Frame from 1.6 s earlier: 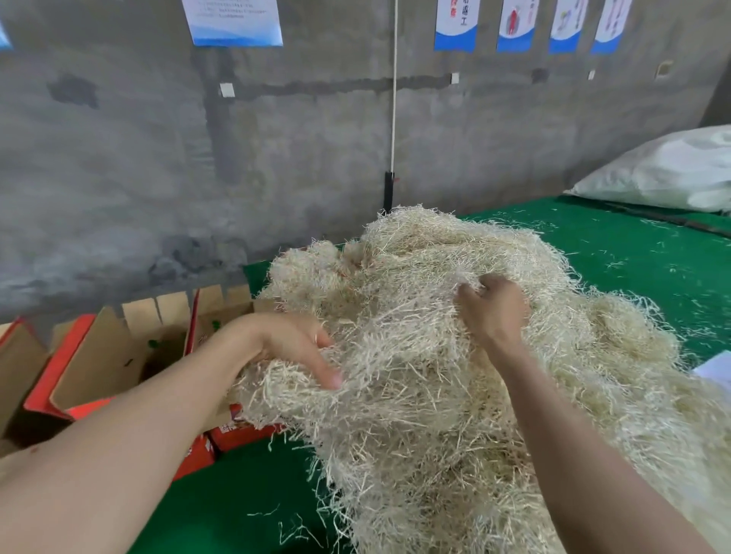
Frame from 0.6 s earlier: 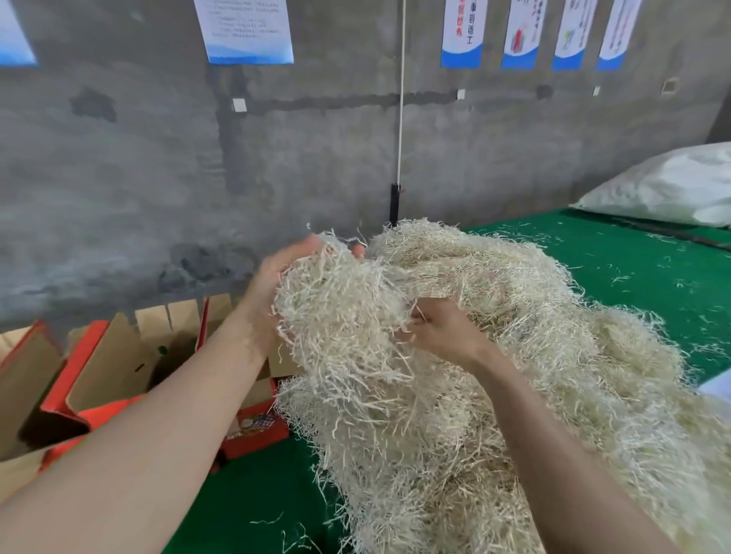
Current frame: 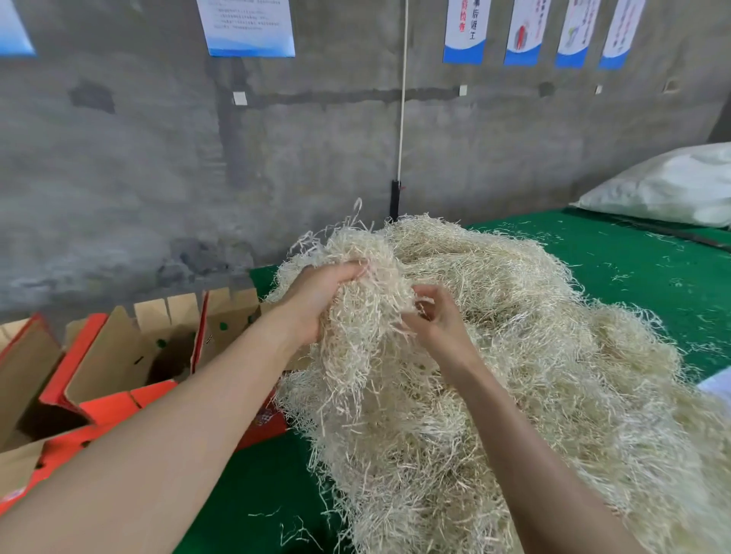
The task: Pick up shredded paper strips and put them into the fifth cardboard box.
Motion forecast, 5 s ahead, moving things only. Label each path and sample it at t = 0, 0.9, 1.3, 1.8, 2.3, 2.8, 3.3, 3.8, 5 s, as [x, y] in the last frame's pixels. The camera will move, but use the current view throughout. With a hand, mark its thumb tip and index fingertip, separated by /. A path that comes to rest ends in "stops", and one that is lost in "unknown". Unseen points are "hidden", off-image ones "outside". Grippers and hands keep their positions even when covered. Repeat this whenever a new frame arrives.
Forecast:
bunch of shredded paper strips: [360, 306] [346, 278] [354, 305] [373, 306] [359, 303] [351, 259] [333, 273] [339, 362] [327, 251]
left hand: [372, 268]/[363, 266] [343, 217]/[352, 228] [376, 292]/[363, 277] [318, 284]/[329, 256] [298, 270]/[281, 218] [321, 225]/[338, 231] [296, 225]/[318, 231] [340, 341]/[341, 331] [302, 229]/[331, 232]
right hand: [393, 312]/[407, 287] [368, 360]/[405, 240] [403, 356]/[410, 355] [418, 356]/[434, 342] [420, 389]/[448, 342] [398, 329]/[402, 319] [403, 378]/[420, 310] [411, 339]/[394, 323] [418, 373]/[425, 380]

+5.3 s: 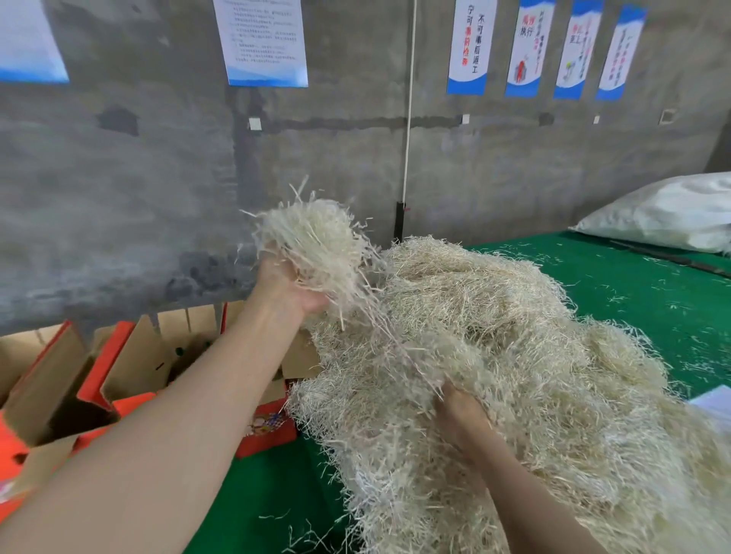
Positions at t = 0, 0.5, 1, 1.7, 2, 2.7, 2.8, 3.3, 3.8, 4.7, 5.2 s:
bunch of shredded paper strips: [320, 249] [278, 268] [169, 384] outside outside outside outside outside outside outside outside
left hand: [284, 230]/[330, 238] [250, 245]/[281, 245] [156, 343]/[166, 370] outside outside outside outside outside outside outside outside
right hand: [436, 394]/[438, 394] [349, 347]/[376, 269] [250, 365]/[218, 375] outside outside outside outside outside outside outside outside

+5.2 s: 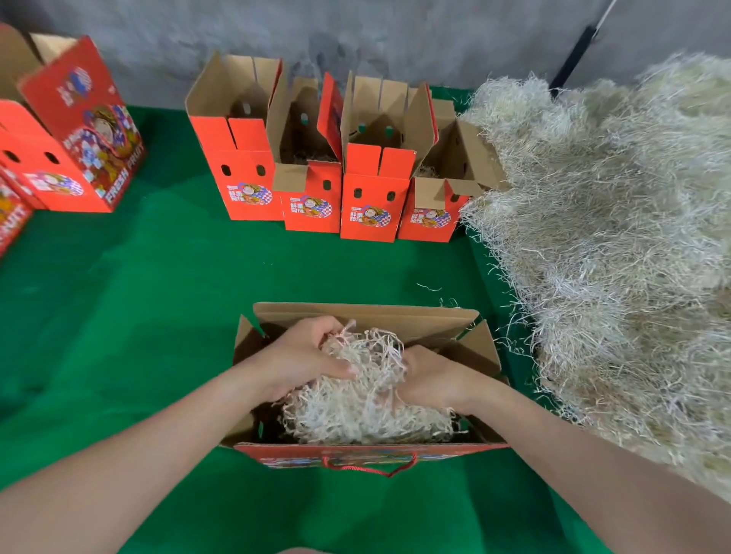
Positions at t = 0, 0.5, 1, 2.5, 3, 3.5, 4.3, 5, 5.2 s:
bunch of shredded paper strips: [363, 394] [390, 379] [367, 384] [365, 385] [363, 387] [369, 382] [361, 393] [343, 380] [348, 387]
left hand: [353, 376]/[348, 338] [323, 371]/[321, 332] [343, 397]/[343, 364] [335, 378]/[322, 344] [343, 385]/[301, 335] [331, 354]/[320, 336] [361, 399]/[332, 356] [347, 373]/[324, 354] [374, 376]/[349, 358]
right hand: [385, 401]/[380, 367] [427, 381]/[414, 355] [369, 402]/[379, 360] [406, 382]/[400, 378] [388, 361]/[388, 362] [418, 349]/[412, 336] [411, 391]/[406, 379] [409, 362]/[407, 363] [392, 396]/[381, 364]

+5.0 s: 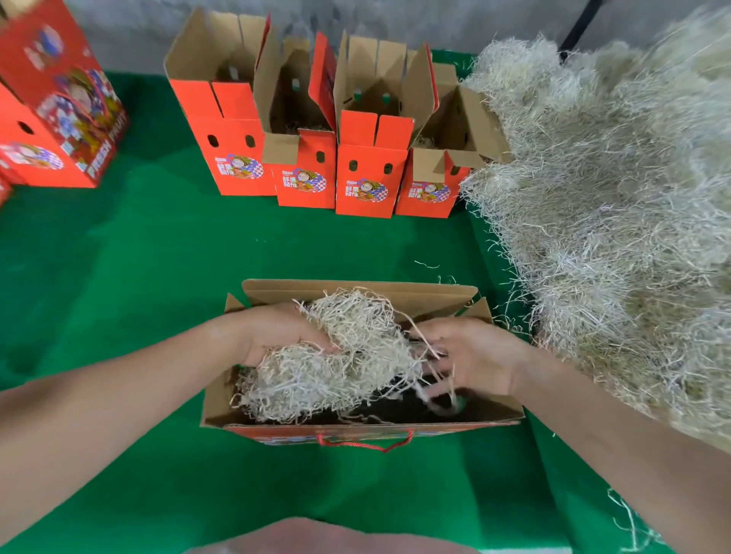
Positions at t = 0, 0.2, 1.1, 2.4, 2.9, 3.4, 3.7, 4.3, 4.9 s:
bunch of shredded paper strips: [337, 360] [342, 366] [371, 369] [371, 374] [368, 364] [365, 370] [369, 370] [359, 366] [358, 363]
left hand: [341, 353]/[318, 333] [368, 356]/[343, 337] [363, 366]/[343, 341] [315, 371]/[318, 336] [339, 329]/[312, 302] [314, 352]/[315, 330] [362, 346]/[333, 332] [362, 337]/[341, 329] [312, 362]/[296, 327]
right hand: [405, 341]/[402, 342] [387, 375]/[376, 343] [415, 363]/[414, 348] [411, 371]/[428, 328] [408, 369]/[428, 328] [400, 375]/[400, 368] [385, 371]/[388, 350] [369, 368]/[387, 343] [394, 376]/[383, 365]

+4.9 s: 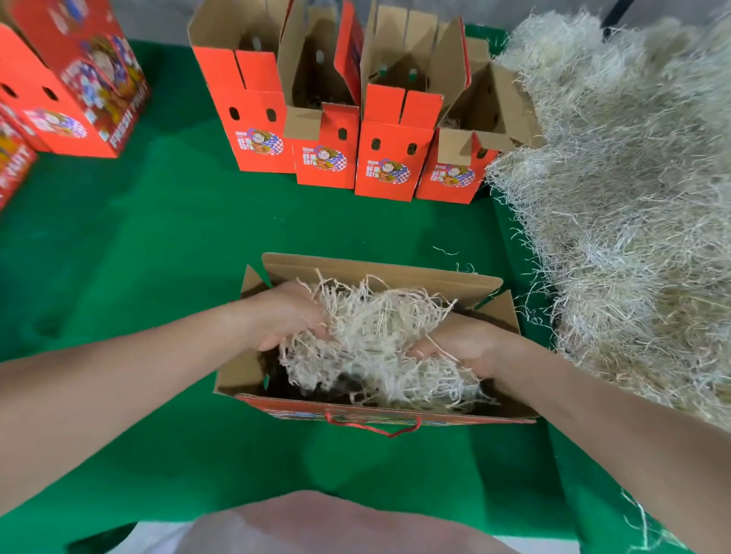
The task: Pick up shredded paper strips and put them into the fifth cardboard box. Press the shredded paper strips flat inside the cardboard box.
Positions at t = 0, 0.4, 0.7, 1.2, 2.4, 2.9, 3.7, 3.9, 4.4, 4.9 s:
bunch of shredded paper strips: [375, 345] [377, 344] [367, 353] [361, 359] [367, 354] [359, 358] [365, 350] [364, 356] [370, 353] [361, 354]
left hand: [329, 342]/[314, 306] [318, 343]/[304, 307] [300, 338]/[303, 349] [314, 346]/[317, 347] [320, 376]/[328, 370] [285, 393]/[289, 387] [343, 407]/[373, 392] [333, 402]/[354, 397] [330, 386]/[356, 383] [283, 382]/[280, 379]
right hand: [411, 360]/[400, 349] [422, 343]/[424, 340] [414, 343]/[412, 328] [386, 370]/[395, 370] [420, 380]/[416, 379] [426, 384]/[403, 371] [405, 398]/[395, 390] [423, 403]/[410, 383] [431, 396]/[423, 384] [413, 372]/[397, 365]

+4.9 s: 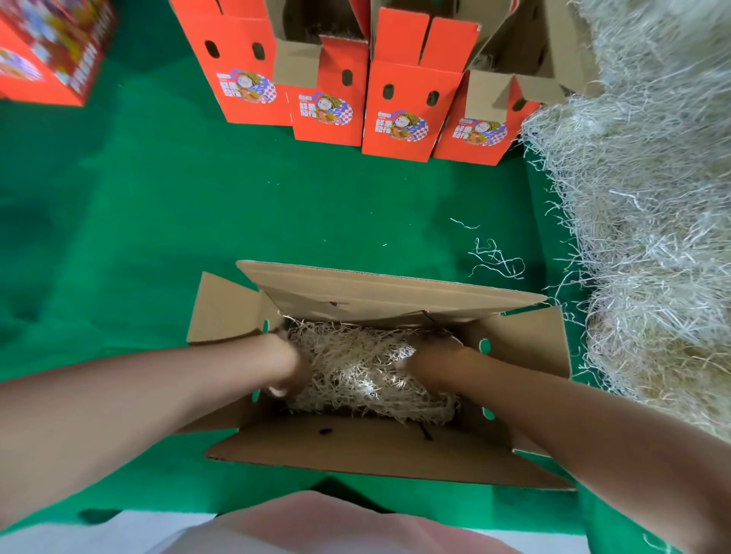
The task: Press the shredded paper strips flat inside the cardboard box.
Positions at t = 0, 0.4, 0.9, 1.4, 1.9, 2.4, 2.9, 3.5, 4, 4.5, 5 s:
bunch of shredded paper strips: [363, 371] [356, 361] [360, 377] [361, 375] [350, 388] outside stops
red cardboard fruit box: [377, 379] [377, 379] [377, 379] [377, 379] [377, 379] [368, 406] [347, 393] [311, 333] [130, 196] outside outside
left hand: [278, 379]/[275, 373] [279, 394]/[280, 388] [322, 367]/[316, 364] [314, 380]/[341, 368] [275, 397]/[271, 377] [324, 363]/[326, 339] [280, 298]/[283, 265] [253, 335]/[275, 265] [120, 217]/[51, 152] [16, 116]/outside [11, 1]/outside
right hand: [422, 369]/[404, 358] [373, 393]/[353, 383] [386, 364]/[375, 363] [408, 373]/[401, 371] [412, 393]/[378, 388] [384, 306]/[364, 277] [412, 253]/[442, 283] [395, 321]/[374, 238] [273, 196]/[267, 154] [129, 68]/[146, 40] [107, 16]/[97, 11]

